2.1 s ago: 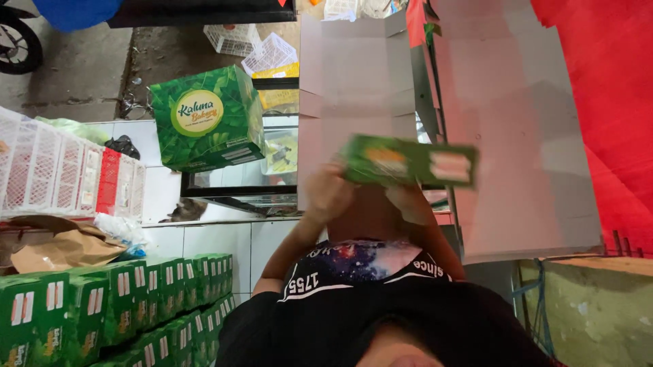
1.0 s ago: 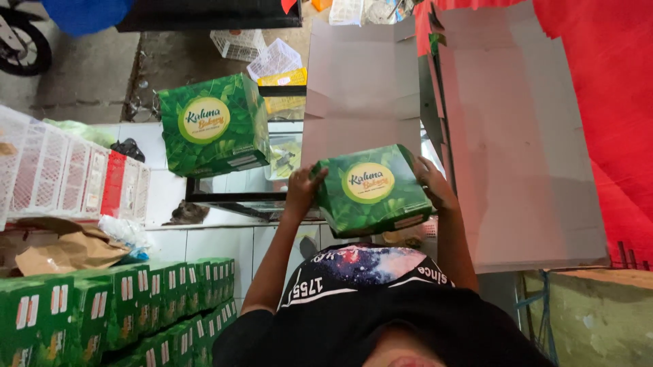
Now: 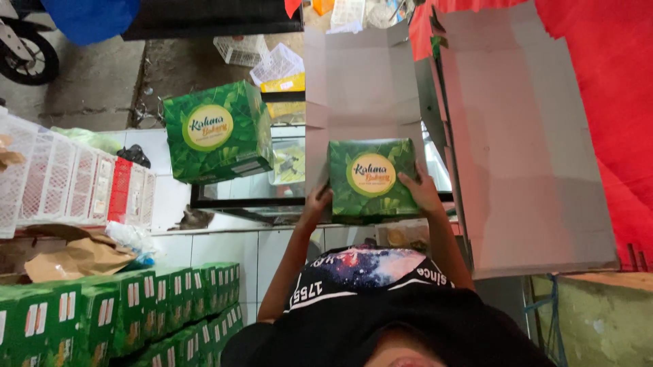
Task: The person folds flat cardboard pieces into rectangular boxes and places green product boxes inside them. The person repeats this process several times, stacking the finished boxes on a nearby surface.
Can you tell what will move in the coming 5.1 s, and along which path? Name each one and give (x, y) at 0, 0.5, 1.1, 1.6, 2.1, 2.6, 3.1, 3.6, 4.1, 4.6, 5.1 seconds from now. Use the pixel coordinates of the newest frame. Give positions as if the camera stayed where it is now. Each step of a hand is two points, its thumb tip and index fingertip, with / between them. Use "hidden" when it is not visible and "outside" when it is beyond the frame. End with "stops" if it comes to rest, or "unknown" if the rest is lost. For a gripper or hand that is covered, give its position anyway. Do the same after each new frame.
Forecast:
green Kaluna Bakery box: (372, 180) (372, 181) (293, 140) (187, 116) (206, 106) stops
green Kaluna Bakery box folded from a flat blank: (362, 102) (362, 102) (362, 102) (362, 102) (362, 102) (365, 115) (389, 125) (399, 122) (418, 117) (379, 119) (371, 129)
flat grey cardboard box blank: hidden hidden hidden hidden hidden hidden (315, 150) (319, 148) (327, 139) (425, 159) (425, 159)
left hand: (332, 191)/(330, 180) (341, 200)/(335, 190) (273, 183)/(247, 166) (166, 148)/(162, 146) (280, 204)/(279, 199) (353, 219)/(336, 193) (338, 217)/(336, 212) (354, 223)/(354, 198) (328, 202)/(334, 191) (350, 211)/(346, 214) (339, 213)/(337, 213)
right hand: (401, 174)/(416, 161) (405, 173)/(414, 167) (353, 135)/(357, 116) (249, 105)/(264, 87) (389, 182)/(395, 174) (396, 209)/(420, 194) (421, 201)/(426, 190) (427, 198)/(423, 198) (449, 184)/(443, 175) (394, 199)/(391, 198) (383, 208)/(393, 210)

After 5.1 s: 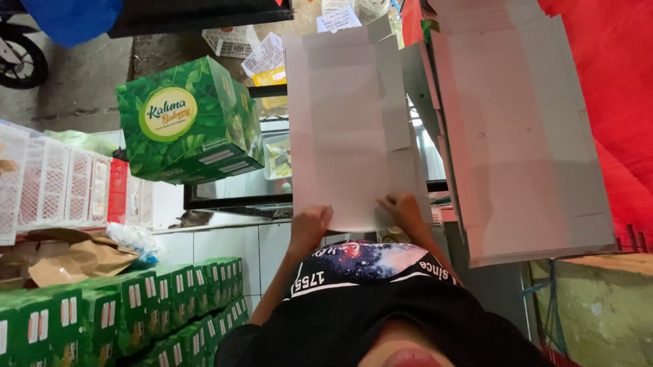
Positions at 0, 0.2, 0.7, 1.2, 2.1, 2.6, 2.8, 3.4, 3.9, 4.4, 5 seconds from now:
green Kaluna Bakery box folded from a flat blank: (352, 133) (353, 126) (357, 125) (350, 126) (351, 123) (352, 121) (338, 122) (355, 122) (366, 125) (371, 126) (373, 129)
left hand: (330, 214)/(328, 213) (324, 203)/(310, 195) (323, 195)/(324, 189) (381, 213)/(377, 206) (385, 216)/(383, 187) (376, 201)/(377, 197) (373, 198)/(376, 198) (301, 208)/(297, 199) (318, 201)/(320, 203) (335, 206)/(338, 211) (341, 213)/(339, 211)
right hand: (375, 206)/(386, 208) (384, 191)/(406, 192) (400, 187)/(414, 202) (398, 190)/(397, 198) (397, 193)/(401, 192) (379, 198)/(386, 199) (372, 191)/(378, 181) (402, 197)/(401, 187) (328, 211)/(332, 204) (338, 209)/(344, 210) (345, 204)/(342, 205)

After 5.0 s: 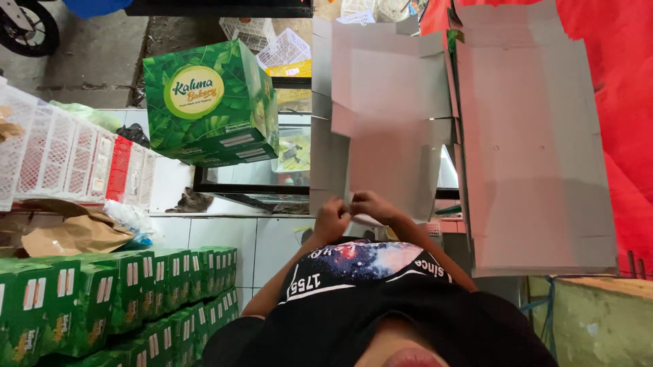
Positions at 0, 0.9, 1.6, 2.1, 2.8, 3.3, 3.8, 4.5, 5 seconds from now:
green Kaluna Bakery box folded from a flat blank: (390, 127) (366, 130) (373, 128) (376, 137) (373, 153) (365, 131) (365, 127) (366, 122) (382, 123)
left hand: (347, 211)/(345, 209) (330, 155)/(311, 142) (341, 147)/(344, 127) (326, 162)/(332, 157) (359, 151)/(357, 137) (397, 152)/(397, 144) (401, 155)/(400, 147) (342, 133)/(343, 131) (338, 151)/(330, 155)
right hand: (351, 202)/(347, 203) (407, 168)/(412, 138) (408, 143)/(400, 135) (414, 172)/(410, 167) (411, 151)/(410, 141) (404, 155)/(402, 154) (403, 154)/(405, 145) (399, 166)/(410, 168) (340, 144)/(340, 147)

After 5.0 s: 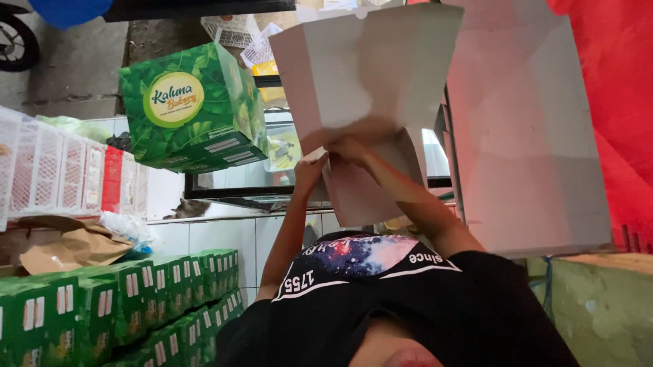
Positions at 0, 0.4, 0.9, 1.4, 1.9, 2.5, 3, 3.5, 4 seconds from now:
green Kaluna Bakery box folded from a flat blank: (367, 122) (372, 130) (371, 139) (369, 169) (367, 136) (405, 157) (379, 189) (372, 183) (317, 177)
left hand: (325, 153)/(318, 157) (319, 156)/(321, 156) (320, 153)/(316, 148) (325, 162)/(321, 162) (315, 167)/(314, 154) (341, 189)/(344, 159) (332, 177)/(335, 172) (334, 185)/(331, 186) (365, 194)/(357, 172)
right hand: (327, 146)/(327, 149) (327, 158)/(325, 152) (330, 160)/(329, 156) (335, 166)/(337, 162) (366, 164)/(371, 161) (432, 149)/(432, 142) (407, 178)/(401, 174) (406, 175)/(401, 171) (387, 180)/(398, 188)

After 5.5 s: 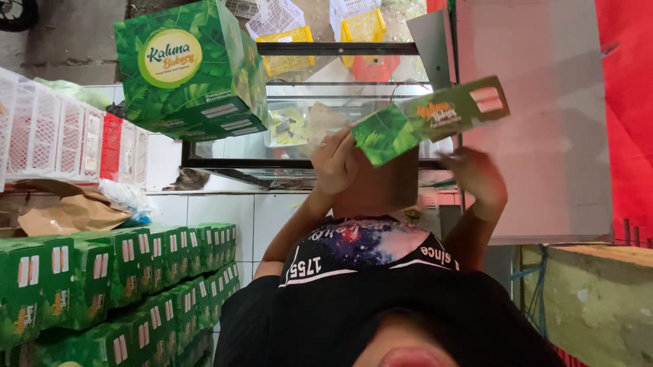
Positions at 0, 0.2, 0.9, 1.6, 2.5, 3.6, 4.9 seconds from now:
green Kaluna Bakery box folded from a flat blank: (403, 143) (408, 159) (428, 163) (425, 148) (426, 166) (408, 179) (354, 144)
left hand: (350, 149)/(356, 133) (374, 159)/(379, 146) (373, 159)/(384, 147) (366, 141)/(375, 134) (395, 180)/(380, 154) (380, 185)/(379, 178) (297, 128)/(308, 116)
right hand: (447, 154)/(455, 148) (438, 173)/(444, 141) (479, 172)/(478, 163) (427, 161)/(423, 152) (420, 192)/(423, 185) (393, 184)/(398, 174) (418, 126)/(404, 123)

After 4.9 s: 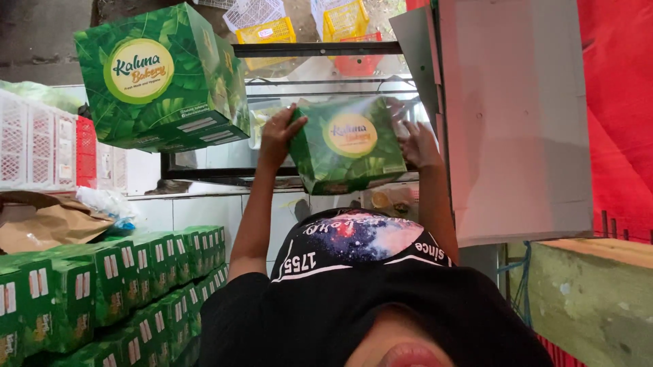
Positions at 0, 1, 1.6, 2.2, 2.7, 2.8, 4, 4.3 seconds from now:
green Kaluna Bakery box: (153, 76) (153, 76) (153, 76) (153, 76) (200, 116) (205, 119) (218, 218) (247, 215)
green Kaluna Bakery box: (196, 139) (196, 139) (196, 139) (196, 139) (240, 130) (241, 135) (281, 229) (310, 228)
green Kaluna Bakery box folded from a flat blank: (349, 143) (358, 139) (234, 84) (166, 49) (215, 40) (214, 40) (263, 135) (307, 124)
left hand: (291, 128)/(303, 116) (318, 157)/(309, 141) (172, 152)/(136, 124) (61, 101)/(94, 82) (178, 102)/(194, 95) (193, 111)/(207, 103) (227, 238)/(241, 220) (254, 230)/(264, 212)
right hand: (413, 123)/(398, 120) (374, 145)/(402, 127) (317, 88)/(325, 47) (252, 14)/(259, 3) (264, 45)/(253, 41) (251, 38)/(240, 36) (321, 127)/(307, 134) (349, 143)/(335, 149)

